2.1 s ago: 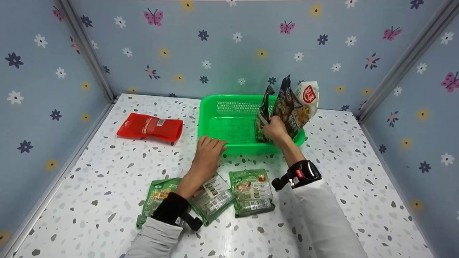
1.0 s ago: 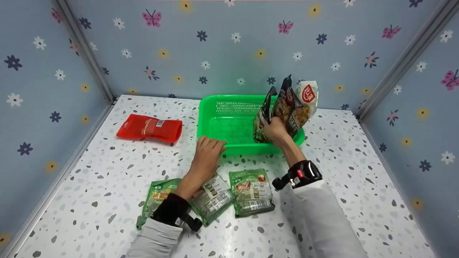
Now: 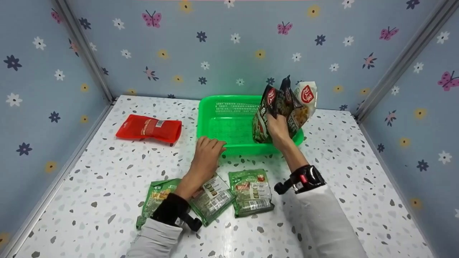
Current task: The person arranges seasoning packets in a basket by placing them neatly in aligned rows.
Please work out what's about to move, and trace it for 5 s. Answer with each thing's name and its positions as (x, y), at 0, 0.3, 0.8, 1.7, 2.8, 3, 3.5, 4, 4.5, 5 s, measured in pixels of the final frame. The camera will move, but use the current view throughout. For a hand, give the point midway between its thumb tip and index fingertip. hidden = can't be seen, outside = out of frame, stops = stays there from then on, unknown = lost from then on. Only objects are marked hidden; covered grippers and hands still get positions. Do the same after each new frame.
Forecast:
left hand: (222, 143) (221, 143) (222, 143) (222, 143) (221, 143) (222, 142) (208, 130) (176, 120) (158, 118) (161, 118)
right hand: (262, 111) (257, 112) (258, 112) (250, 134) (240, 143) stops

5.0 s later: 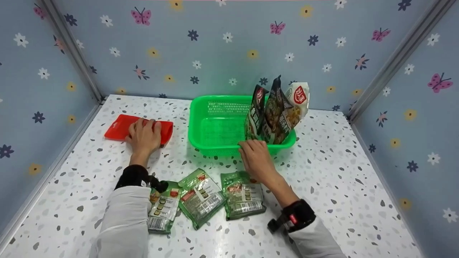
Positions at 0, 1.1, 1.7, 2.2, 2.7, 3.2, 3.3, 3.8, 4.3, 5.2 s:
red stand-up pouch: (136, 126) (140, 125) (143, 126) (147, 125) (143, 118) (159, 97) (168, 97) (221, 107) (262, 133) (267, 142)
left hand: (151, 118) (133, 121) (138, 128) (137, 129) (139, 121) (159, 106) (166, 107) (211, 123) (241, 144) (252, 160)
right hand: (232, 144) (232, 144) (232, 144) (232, 144) (233, 144) (232, 145) (232, 144) (244, 130) (266, 124) (266, 129)

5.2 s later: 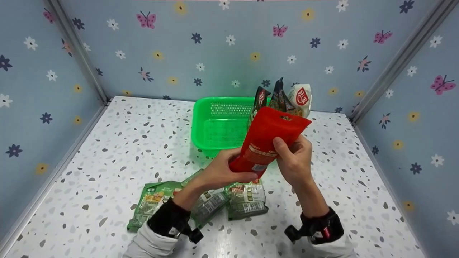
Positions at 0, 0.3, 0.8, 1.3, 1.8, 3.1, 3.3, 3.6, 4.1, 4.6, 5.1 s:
red stand-up pouch: (268, 142) (267, 144) (254, 130) (252, 123) (259, 129) (265, 132) (265, 132) (273, 129) (282, 125) stops
left hand: (254, 161) (254, 163) (242, 143) (226, 129) (221, 125) (233, 133) (238, 135) (231, 134) (224, 139) (217, 146) (217, 146)
right hand: (268, 130) (267, 132) (273, 122) (263, 130) (262, 133) (279, 124) (281, 123) (293, 118) (303, 117) (300, 117) (297, 117)

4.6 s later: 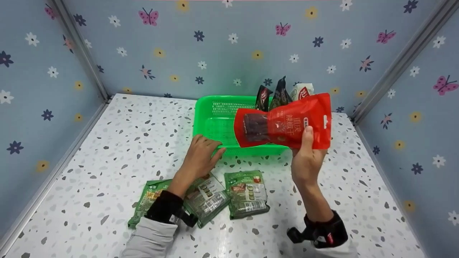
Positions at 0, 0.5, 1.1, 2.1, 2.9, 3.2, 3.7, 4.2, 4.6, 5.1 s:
red stand-up pouch: (283, 124) (283, 122) (251, 101) (243, 104) stops
right hand: (303, 116) (301, 116) (256, 95) (239, 91) (239, 90) (241, 85) (244, 79) (247, 85) (245, 121) (243, 164)

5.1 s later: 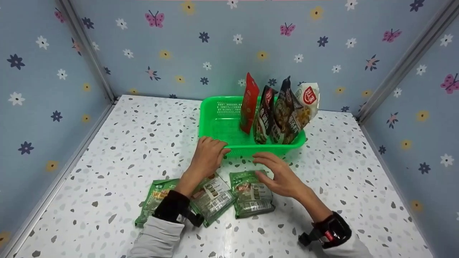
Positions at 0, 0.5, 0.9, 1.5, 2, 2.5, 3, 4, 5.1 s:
green seasoning packet: (252, 193) (252, 193) (251, 194) (252, 193) (254, 195) (256, 179) (255, 162) (270, 149) (268, 147)
left hand: (225, 145) (225, 145) (225, 145) (225, 145) (225, 145) (225, 144) (228, 142) (258, 155) (257, 156)
right hand: (248, 163) (245, 172) (246, 176) (247, 177) (252, 180) (256, 171) (259, 154) (277, 137) (275, 136)

